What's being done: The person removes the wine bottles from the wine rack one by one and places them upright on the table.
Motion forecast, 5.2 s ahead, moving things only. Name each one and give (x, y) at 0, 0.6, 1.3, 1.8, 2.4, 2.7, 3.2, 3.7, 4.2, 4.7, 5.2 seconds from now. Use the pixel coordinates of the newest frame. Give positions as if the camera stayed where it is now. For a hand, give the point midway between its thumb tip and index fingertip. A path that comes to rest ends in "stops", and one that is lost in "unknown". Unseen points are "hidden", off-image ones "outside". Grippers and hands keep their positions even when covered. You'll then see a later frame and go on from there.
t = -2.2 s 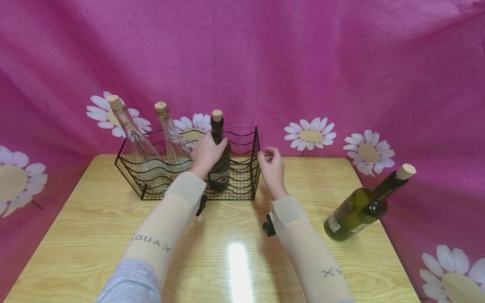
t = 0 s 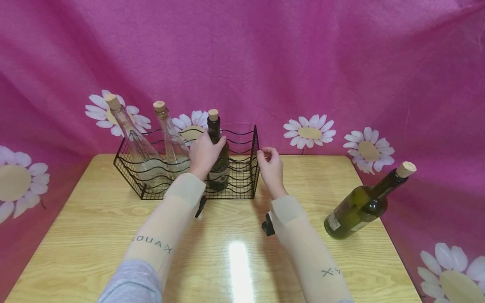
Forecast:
left hand: (223, 136) (223, 136) (222, 137) (222, 135) (223, 134) (222, 136) (222, 135) (223, 134) (223, 134) (224, 130) (224, 124)

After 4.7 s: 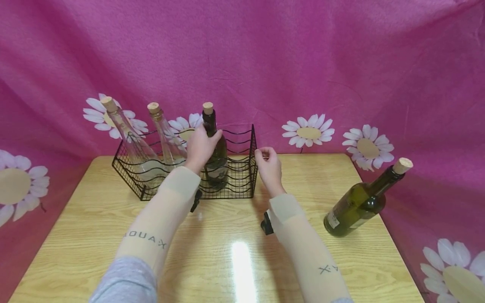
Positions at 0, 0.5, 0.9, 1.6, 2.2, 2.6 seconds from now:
dark green corked wine bottle: (215, 151) (215, 146) (214, 143) (213, 137) (211, 128) (210, 123)
left hand: (221, 130) (221, 124) (221, 121) (220, 115) (218, 106) (218, 100)

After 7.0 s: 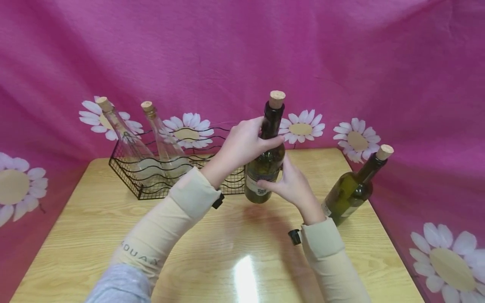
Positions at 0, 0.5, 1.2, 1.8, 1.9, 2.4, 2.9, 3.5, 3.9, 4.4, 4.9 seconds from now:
dark green corked wine bottle: (265, 155) (272, 162) (277, 167) (285, 177) (286, 178) (294, 183) (300, 187) (307, 193) (309, 192) stops
left hand: (279, 137) (287, 145) (290, 151) (298, 163) (300, 164) (307, 172) (313, 176) (320, 180) (324, 178) (324, 173) (308, 169)
right hand: (266, 162) (273, 167) (279, 172) (287, 180) (288, 181) (296, 186) (303, 189) (309, 194) (310, 194) (311, 196) (320, 197)

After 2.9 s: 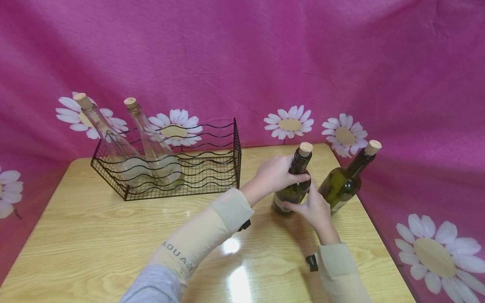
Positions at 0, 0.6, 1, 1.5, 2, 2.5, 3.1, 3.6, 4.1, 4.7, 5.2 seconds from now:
dark green corked wine bottle: (292, 184) (298, 190) (300, 189) stops
left hand: (304, 173) (311, 177) (314, 174) (314, 170) (299, 166) (277, 169) (253, 163) (229, 156) (211, 154) (179, 150) (156, 141)
right hand: (294, 186) (300, 191) (301, 190) (302, 192) (310, 193) (303, 190) (277, 184) (267, 170) (259, 160) (251, 151) (247, 144)

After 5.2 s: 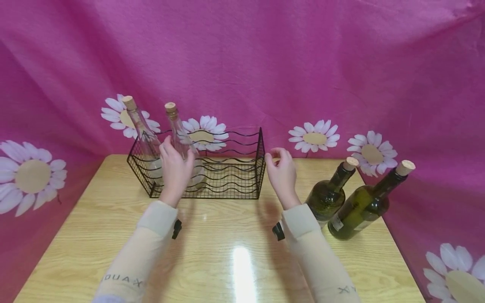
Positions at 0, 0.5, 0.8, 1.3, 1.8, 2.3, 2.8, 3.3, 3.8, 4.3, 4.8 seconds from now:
left hand: (186, 143) (186, 138) (187, 137) stops

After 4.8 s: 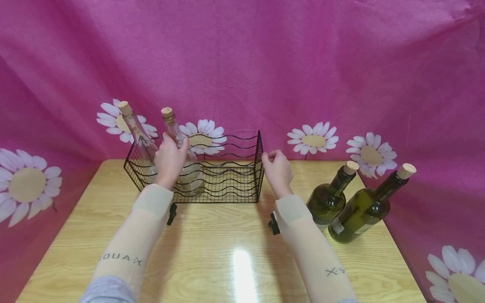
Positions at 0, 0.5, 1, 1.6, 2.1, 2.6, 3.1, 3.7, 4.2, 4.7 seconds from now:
clear corked glass bottle: (183, 157) (182, 156) (183, 156) (182, 156) (183, 154) (182, 152) (181, 148) (180, 145) (180, 142) (179, 139)
left hand: (186, 138) (186, 138) (185, 137) (185, 137) (187, 136) (186, 131) (185, 127) (185, 124) (185, 120) (184, 115)

